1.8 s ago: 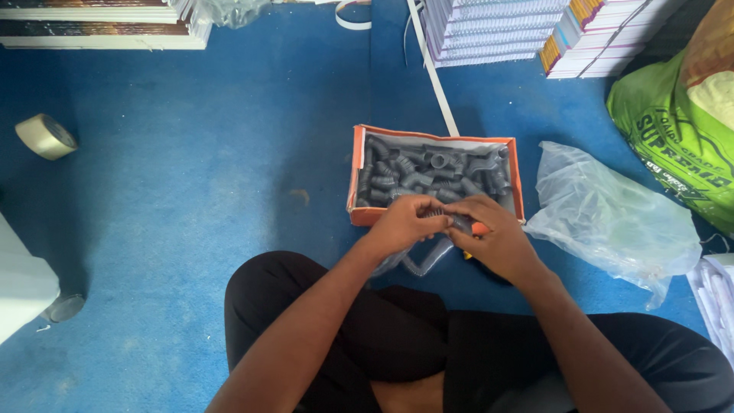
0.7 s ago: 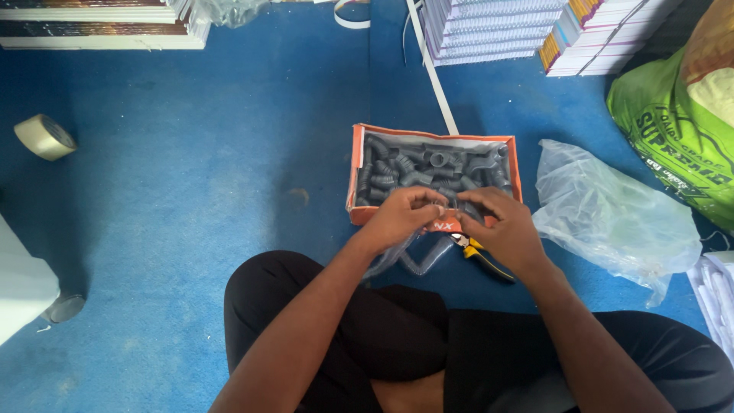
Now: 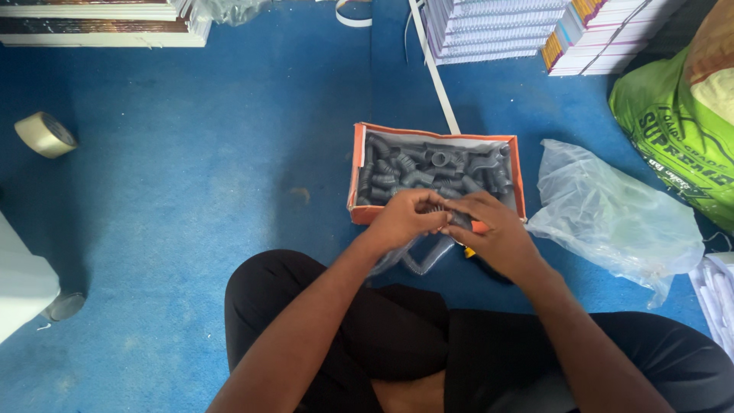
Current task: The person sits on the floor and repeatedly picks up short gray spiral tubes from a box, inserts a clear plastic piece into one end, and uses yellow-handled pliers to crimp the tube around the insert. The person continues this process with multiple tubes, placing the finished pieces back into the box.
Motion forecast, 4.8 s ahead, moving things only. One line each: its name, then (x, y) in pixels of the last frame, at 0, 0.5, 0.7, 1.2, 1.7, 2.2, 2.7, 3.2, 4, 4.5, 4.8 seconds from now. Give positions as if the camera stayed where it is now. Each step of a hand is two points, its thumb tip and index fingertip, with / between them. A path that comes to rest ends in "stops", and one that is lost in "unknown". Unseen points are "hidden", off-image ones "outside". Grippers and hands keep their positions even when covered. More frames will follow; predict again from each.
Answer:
long clear spiral tube: (399, 255) (401, 255) (401, 254) (399, 251) (399, 252) (401, 254) (401, 255) (401, 254) (398, 242) stops
short gray spiral tube: (461, 220) (470, 220) (471, 217) (472, 213) (468, 216) (461, 224) (475, 215) (469, 214) (450, 182) (450, 178) (447, 174)
left hand: (450, 217)/(450, 216) (457, 225)/(455, 210) (457, 221)/(455, 215) (444, 214)/(451, 210) (443, 214)/(450, 203) (446, 219)/(452, 205) (452, 214)/(454, 207) (446, 215)/(450, 224) (427, 185)/(439, 183) (425, 181)/(437, 178) (422, 180)/(434, 176)
right hand: (447, 234)/(444, 201) (455, 229)/(455, 204) (456, 226)/(458, 201) (458, 220)/(461, 199) (452, 225)/(451, 204) (448, 233)/(446, 206) (458, 221)/(458, 195) (456, 219)/(461, 183) (474, 264)/(488, 252) (496, 269)/(493, 260) (487, 252)/(499, 249)

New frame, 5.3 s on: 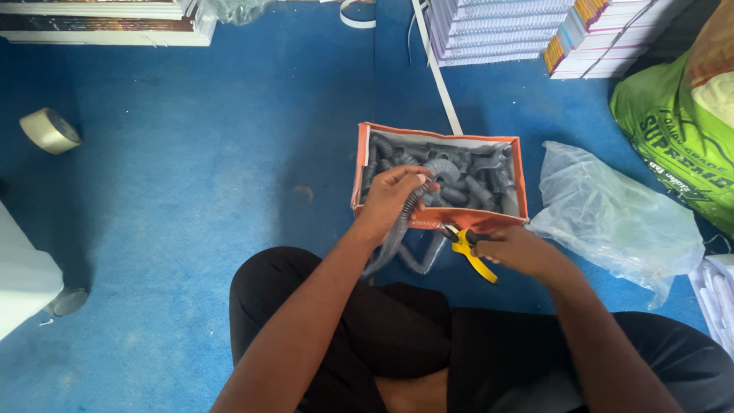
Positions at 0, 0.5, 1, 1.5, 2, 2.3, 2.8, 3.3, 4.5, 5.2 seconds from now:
yellow-handled pliers: (468, 245) (459, 223) (456, 222) (460, 220) (462, 219) (459, 220) (458, 218) (465, 218) (480, 247) hidden
short gray spiral tube: (444, 170) (449, 169) (452, 168) (456, 166) (456, 168) (452, 172) (450, 165) (424, 170) (424, 177) hidden
left hand: (420, 178)/(432, 174) (425, 178)/(437, 175) (421, 175)/(435, 173) (425, 179)/(435, 178) (423, 177)/(433, 176) (428, 172)/(424, 175) (429, 171)/(438, 166) (413, 167)/(411, 163) (393, 149)/(412, 166) (410, 159)/(434, 171)
right hand: (475, 250)/(480, 245) (474, 220)/(453, 227) (475, 216)/(447, 221) (479, 210)/(444, 216) (479, 214)/(452, 225) (467, 214)/(449, 224) (454, 220)/(449, 229) (459, 231)/(462, 220) (487, 271)/(495, 255) (444, 229)/(449, 207)

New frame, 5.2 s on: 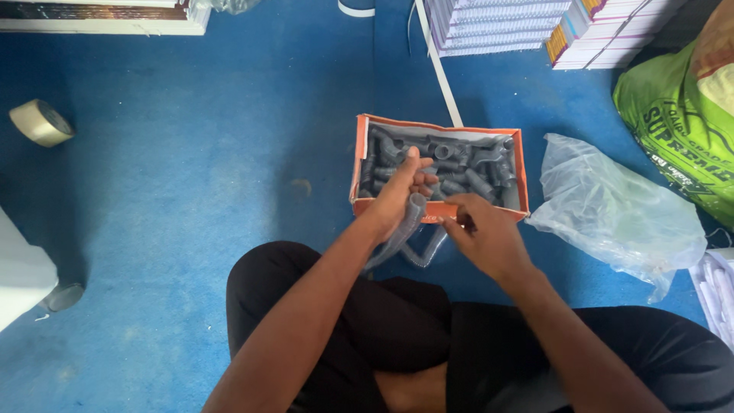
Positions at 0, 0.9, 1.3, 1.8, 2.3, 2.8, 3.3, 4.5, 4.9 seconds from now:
short gray spiral tube: hidden hidden hidden hidden (461, 188) (458, 189) (461, 197) (473, 197) (466, 200)
left hand: (410, 152)/(434, 164) (447, 178)/(449, 208) (450, 200)/(451, 188) (451, 202)/(452, 185) (447, 193)/(450, 182) (447, 191)/(450, 184) (450, 201)/(452, 193) stops
right hand: (443, 222)/(449, 200) (460, 207)/(460, 197) (456, 215)/(457, 197) (459, 210)/(457, 205) (476, 197)/(472, 191) (466, 202)/(463, 196) (454, 215)/(465, 180) (469, 207)/(472, 190) (459, 217)/(461, 182)

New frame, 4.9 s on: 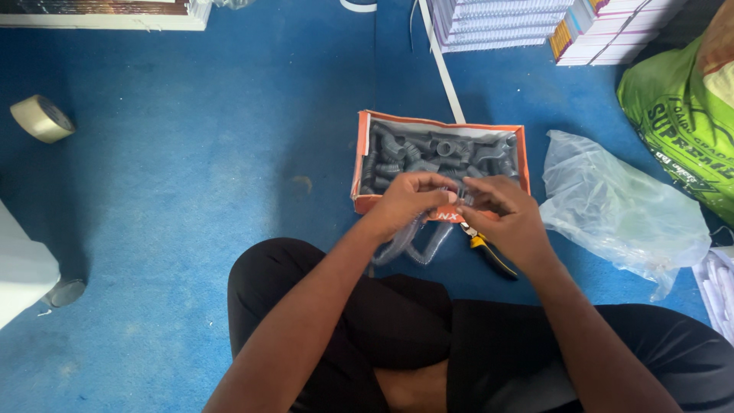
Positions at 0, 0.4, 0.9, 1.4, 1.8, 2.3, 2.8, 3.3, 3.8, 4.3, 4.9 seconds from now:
short gray spiral tube: (467, 197) (466, 204) (472, 203) (477, 197) (474, 197) (468, 203) (473, 203) (480, 196) (476, 197) (471, 206) (482, 200)

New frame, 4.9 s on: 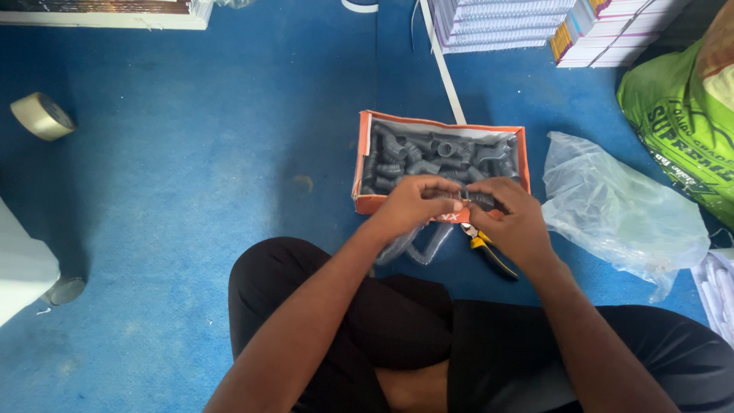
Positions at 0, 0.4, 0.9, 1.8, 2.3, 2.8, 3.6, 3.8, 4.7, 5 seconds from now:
right hand: (470, 209)/(471, 186) (473, 206)/(473, 185) (462, 209)/(466, 185) (464, 214)/(464, 191) (477, 205)/(476, 181) (466, 209)/(470, 183) (460, 215)/(463, 190) (464, 212)/(467, 187) (462, 211)/(467, 186) (458, 217)/(460, 187)

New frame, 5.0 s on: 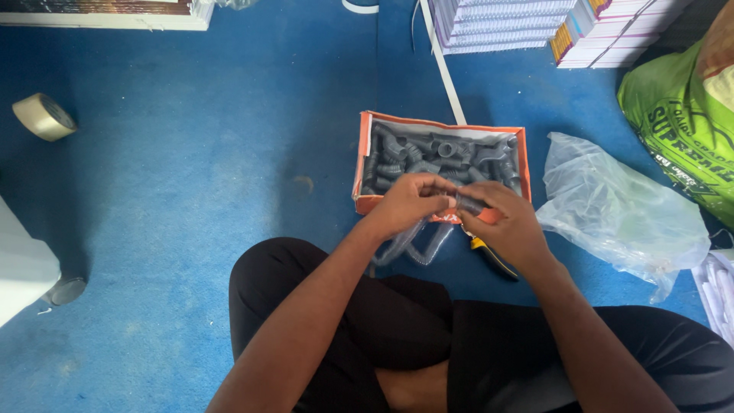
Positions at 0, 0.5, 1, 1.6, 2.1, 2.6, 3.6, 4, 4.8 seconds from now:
short gray spiral tube: (470, 204) (475, 210) (487, 203) (485, 201) (473, 207) (478, 212) (480, 207) (471, 215) (486, 208)
right hand: (458, 218)/(461, 188) (462, 219)/(462, 195) (469, 210)/(475, 188) (469, 209)/(473, 185) (458, 220)/(462, 186) (460, 219)/(460, 197) (463, 214)/(465, 187) (458, 223)/(455, 195) (467, 214)/(471, 193)

